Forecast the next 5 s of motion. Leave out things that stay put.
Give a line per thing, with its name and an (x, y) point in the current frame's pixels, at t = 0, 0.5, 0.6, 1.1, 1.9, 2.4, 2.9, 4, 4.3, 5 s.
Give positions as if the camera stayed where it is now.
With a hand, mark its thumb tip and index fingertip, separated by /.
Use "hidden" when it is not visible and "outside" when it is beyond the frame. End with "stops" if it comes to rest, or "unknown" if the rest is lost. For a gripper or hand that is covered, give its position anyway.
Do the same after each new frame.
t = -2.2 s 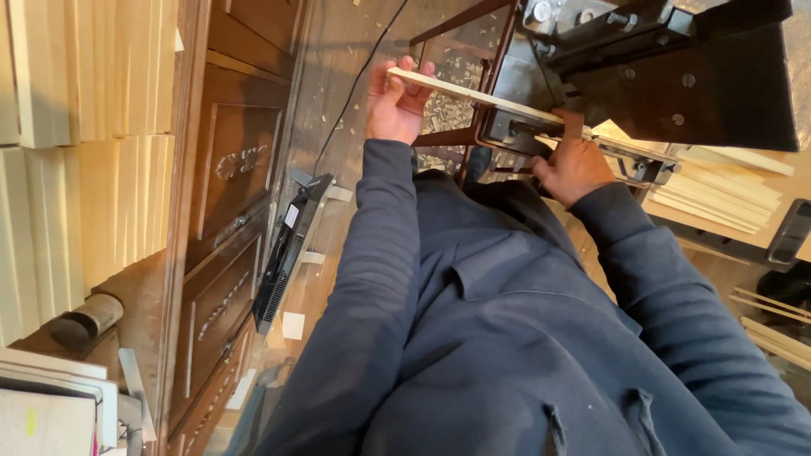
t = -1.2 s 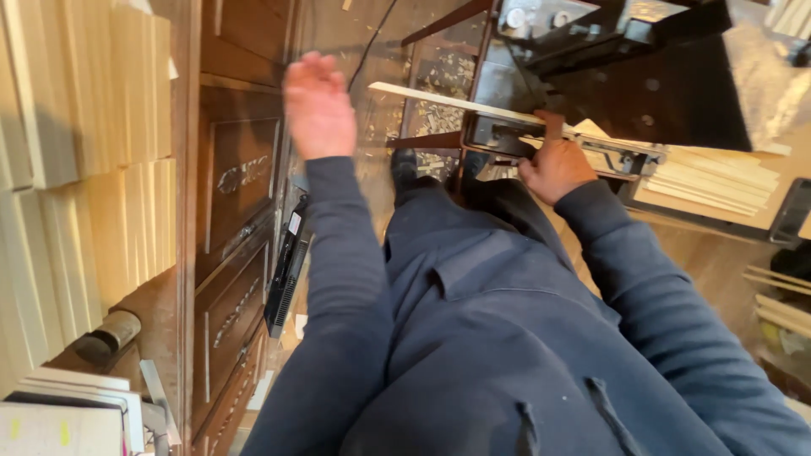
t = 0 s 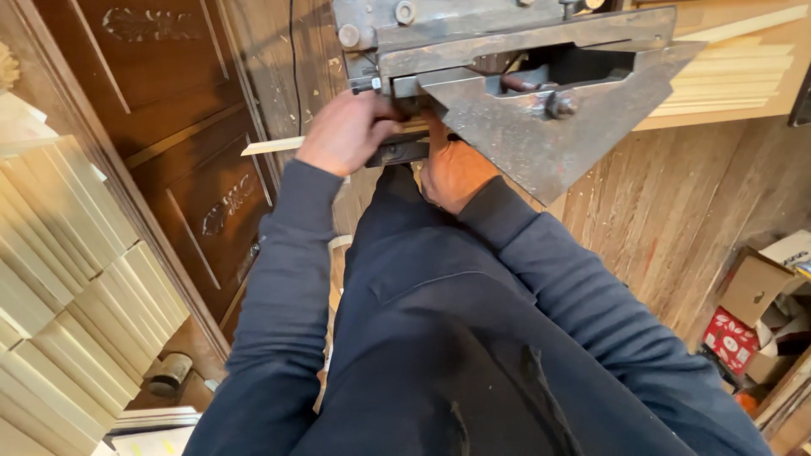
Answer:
pale wooden moulding strip: (342, 137) (359, 132) (361, 132) (366, 130) (371, 126) (371, 123) (370, 127) (356, 128) stops
left hand: (398, 126)/(389, 120) (359, 124)/(340, 139) (360, 125)/(343, 138) (366, 129)/(339, 141) (371, 126)/(339, 146) (371, 124)/(339, 140) (369, 127)/(341, 144) (355, 129)/(336, 138) stops
right hand: (424, 165)/(436, 108) (420, 162)/(431, 115) (421, 163)/(432, 118) (423, 161)/(434, 133) (398, 155)/(432, 105) (396, 160)/(431, 121) (400, 158)/(432, 94) (405, 157)/(443, 99) (405, 157)/(441, 98) (408, 153)/(435, 101)

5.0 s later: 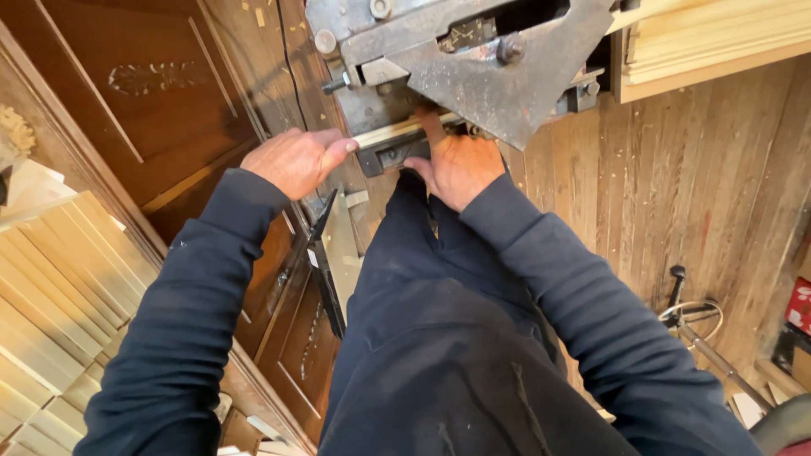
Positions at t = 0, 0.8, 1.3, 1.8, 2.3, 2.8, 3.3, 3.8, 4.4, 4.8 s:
pale wooden moulding strip: (355, 142) (356, 143) (356, 139) (272, 196) (346, 231) (406, 252) (554, 247) (614, 215) (548, 200) (546, 205)
short pale wooden strip: hidden hidden hidden (454, 138) (458, 149) (501, 210) (544, 243) (576, 237) (703, 117) hidden
left hand: (352, 150)/(338, 156) (354, 144)/(336, 155) (351, 144)/(347, 148) (238, 201)/(291, 232) (323, 246)/(382, 251) (382, 273)/(430, 278) (554, 269)/(514, 251) (589, 265)/(580, 280) (542, 250)/(528, 259) (544, 250)/(529, 257)
right hand: (409, 161)/(430, 106) (412, 159)/(425, 97) (412, 159)/(435, 101) (429, 164)/(445, 121) (452, 165)/(452, 145) (494, 219)/(495, 216) (546, 256)/(526, 230) (591, 254)/(581, 237) (731, 105)/(698, 107) (700, 110)/(683, 118)

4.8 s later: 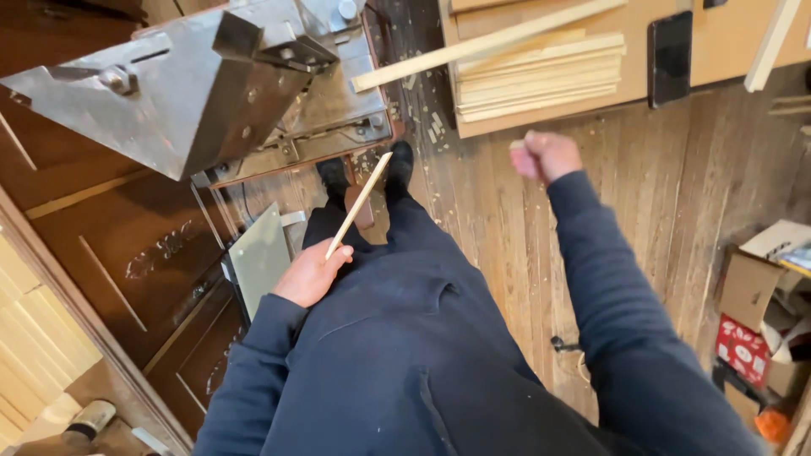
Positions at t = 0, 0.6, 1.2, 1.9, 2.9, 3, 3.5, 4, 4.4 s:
pale wooden moulding strip: (359, 205) (366, 214) (322, 256) (410, 136) (399, 110) (402, 109) stops
long pale wooden strip: (488, 42) (479, 49) (484, 88) (496, 89) (503, 64) (505, 65) (489, 67) (482, 67) (476, 68)
left hand: (349, 248)/(346, 256) (349, 252)/(337, 261) (287, 260)/(296, 241) (367, 147)/(369, 115) (369, 125)/(367, 110) (370, 124)/(366, 112) (379, 131)/(375, 109) (380, 133)/(379, 127) (375, 132)/(371, 124)
right hand: (532, 130)/(523, 137) (458, 86)/(465, 58) (418, 104)/(413, 86) (416, 113)/(425, 114) (446, 93)/(454, 103) (451, 93)/(455, 104) (431, 94)/(443, 106) (403, 96)/(423, 104) (397, 101)/(427, 105)

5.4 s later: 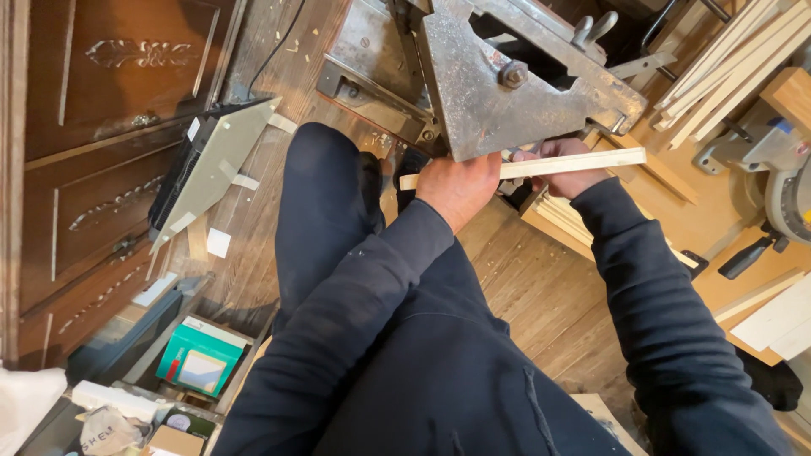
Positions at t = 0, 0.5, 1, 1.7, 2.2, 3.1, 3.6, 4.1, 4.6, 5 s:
pale wooden moulding strip: (526, 168) (526, 169) (528, 168) (536, 199) (504, 298) (447, 251) (339, 155) (388, 181) (495, 239) (661, 270)
long pale wooden strip: (602, 193) (602, 195) (604, 201) (610, 208) (578, 249) (541, 254) (446, 261) (463, 293) (544, 320) (671, 235)
left hand: (486, 163)/(483, 155) (483, 163)/(482, 149) (484, 160)/(483, 147) (500, 176)/(504, 157) (495, 270)/(491, 258) (412, 210)/(431, 200) (299, 176)/(299, 152) (345, 174)/(347, 162) (464, 225)/(460, 208) (484, 223)/(486, 204)
right hand: (516, 155)/(536, 181) (517, 155)/(538, 180) (517, 156)/(537, 180) (536, 161)/(547, 186) (574, 205)/(561, 239) (485, 242)/(516, 234) (393, 222)/(415, 227) (448, 280)/(463, 297) (523, 284)/(530, 273) (631, 278)/(630, 287)

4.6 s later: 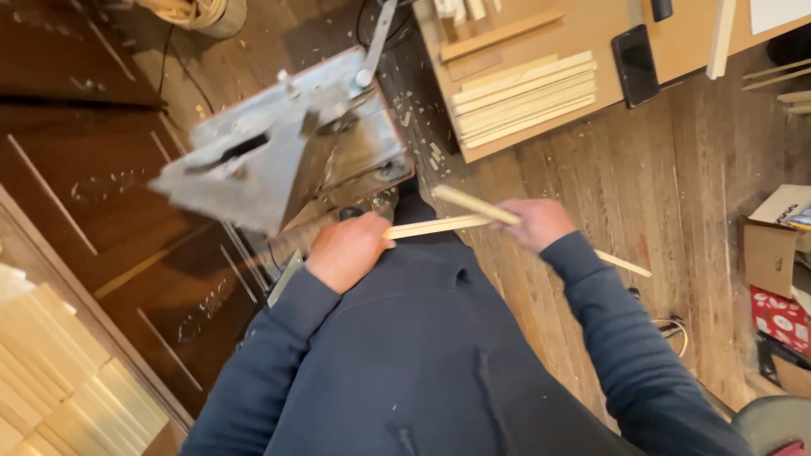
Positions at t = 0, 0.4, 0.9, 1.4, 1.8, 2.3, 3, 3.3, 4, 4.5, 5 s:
pale wooden moulding strip: (433, 227) (620, 83) (595, 108) (419, 204) (474, 221) (468, 221) (467, 224) (466, 237) (421, 298) (349, 304) (335, 301)
long pale wooden strip: (542, 232) (600, 50) (608, 48) stops
thin short wooden slat: hidden (507, 83) (507, 83) (507, 83) (507, 83) (505, 86) (512, 75) (499, 89) (413, 260) (367, 300) (334, 283)
left hand: (394, 246)/(383, 238) (404, 231)/(395, 218) (410, 223)/(399, 213) (425, 204)/(430, 187) (416, 212)/(420, 202) (408, 216)/(413, 208) (408, 217)/(412, 209) (408, 220)/(412, 213) (364, 260)/(369, 247) (307, 279)/(284, 260) (298, 285)/(285, 265)
right hand: (495, 228)/(493, 214) (604, 116)/(614, 120) (591, 101)/(606, 102) (447, 240)/(458, 223) (507, 76)/(511, 65) (525, 79)/(521, 71) (527, 69)/(535, 63) (506, 114)/(505, 112) (409, 271)/(405, 255) (349, 301)/(346, 286) (322, 295)/(323, 282)

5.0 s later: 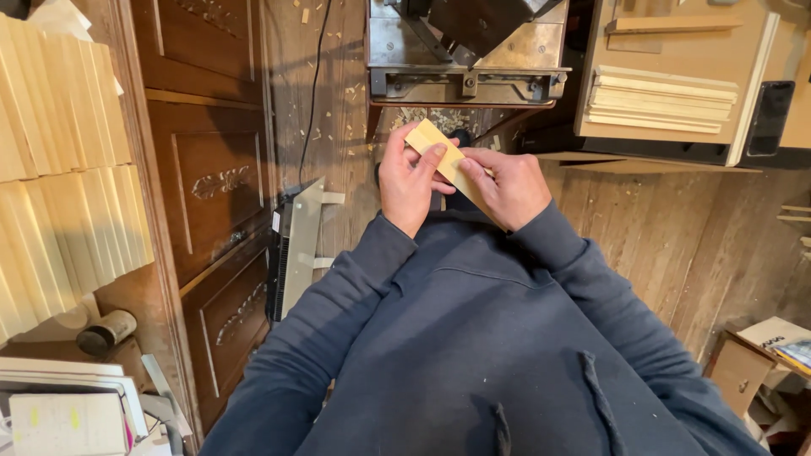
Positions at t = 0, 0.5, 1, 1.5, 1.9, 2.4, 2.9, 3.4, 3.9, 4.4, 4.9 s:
pale wooden moulding strip: (466, 179) (441, 191) (408, 235) (429, 252) (463, 290) (473, 335) (495, 297) (392, 283) (411, 277) (430, 272) (456, 207)
thin short wooden slat: (460, 167) (429, 179) (398, 224) (421, 249) (460, 299) (472, 351) hidden hidden hidden hidden hidden
small wood offcut: hidden hidden hidden hidden hidden hidden hidden hidden (432, 129) (429, 160) (422, 234)
left hand: (437, 146)/(425, 125) (414, 169)/(403, 148) (376, 211)/(359, 199) (405, 232)/(388, 221) (438, 273)/(420, 263) (427, 324)/(406, 315) (430, 357)/(425, 359) (386, 348)/(381, 352) unknown
right hand: (465, 162)/(463, 154) (437, 196)/(437, 167) (414, 255)/(419, 218) (443, 272)/(447, 235) (479, 310)/(479, 273) (502, 348)/(502, 327) (441, 334)/(440, 324) (417, 214)/(421, 220) (418, 145)/(426, 131) (400, 192)/(405, 192) (411, 246)/(419, 236)

